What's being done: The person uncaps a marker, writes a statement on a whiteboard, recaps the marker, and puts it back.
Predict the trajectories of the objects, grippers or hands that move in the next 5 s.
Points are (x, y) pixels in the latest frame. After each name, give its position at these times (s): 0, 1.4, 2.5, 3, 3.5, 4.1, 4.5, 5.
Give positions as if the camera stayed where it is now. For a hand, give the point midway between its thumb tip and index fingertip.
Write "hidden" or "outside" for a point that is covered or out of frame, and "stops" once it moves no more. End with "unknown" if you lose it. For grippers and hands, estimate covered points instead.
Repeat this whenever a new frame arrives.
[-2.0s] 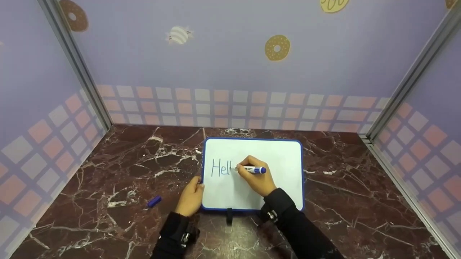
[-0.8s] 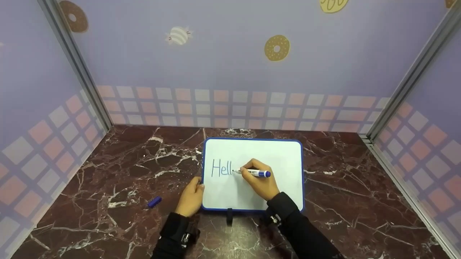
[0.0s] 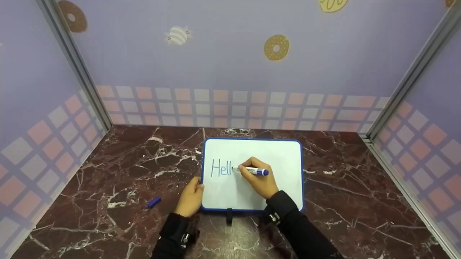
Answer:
white and blue marker: (251, 170) (255, 171) (252, 170) (253, 170) (255, 169) (262, 168) (262, 169) (264, 174)
right hand: (237, 165) (242, 166) (238, 164) (238, 164) (241, 163) (248, 162) (248, 163) (249, 169)

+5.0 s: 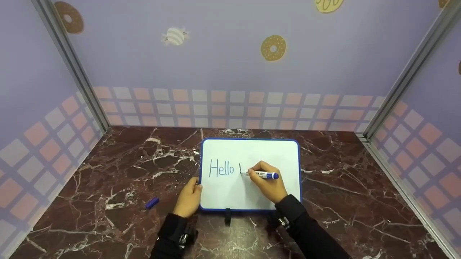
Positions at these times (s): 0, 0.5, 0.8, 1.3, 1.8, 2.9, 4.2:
right hand: (247, 169) (247, 170) (247, 168) (250, 163) (250, 163) (251, 170) (256, 163)

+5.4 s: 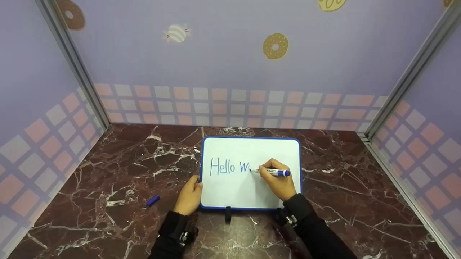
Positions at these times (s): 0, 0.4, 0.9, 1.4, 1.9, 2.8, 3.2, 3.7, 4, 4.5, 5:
right hand: (258, 166) (259, 165) (257, 163) (261, 163) (260, 163) (262, 167) (261, 165) (263, 163) stops

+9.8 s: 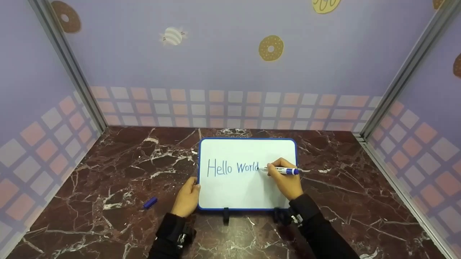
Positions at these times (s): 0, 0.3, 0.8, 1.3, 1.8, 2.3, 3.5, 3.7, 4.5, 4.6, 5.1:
white and blue marker: (279, 170) (280, 171) (281, 172) (285, 167) (285, 167) (284, 170) (284, 173) (285, 173) (287, 172) (287, 173) (285, 179)

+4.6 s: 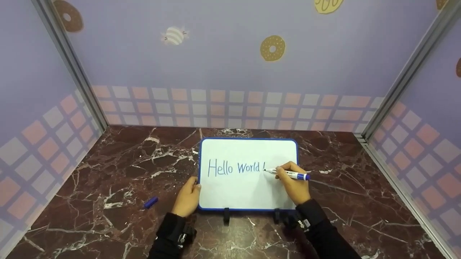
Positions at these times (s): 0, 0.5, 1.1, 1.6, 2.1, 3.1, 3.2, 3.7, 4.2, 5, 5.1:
white and blue marker: (288, 173) (286, 180) (285, 183) (287, 182) (289, 183) (288, 183) (288, 184) (287, 186) (281, 189) (274, 194) (274, 193)
blue marker cap: (151, 203) (151, 203) (151, 203) hidden hidden (176, 186) (183, 186) (226, 188) (239, 191) (246, 194) (247, 194)
left hand: (198, 179) (198, 179) (185, 173) (164, 180) (157, 192) (175, 178) (184, 178) (227, 186) (240, 190) (246, 192) (247, 192)
right hand: (275, 167) (273, 172) (271, 175) (274, 174) (275, 175) (276, 176) (275, 176) (273, 178) (267, 182) (259, 187) (260, 188)

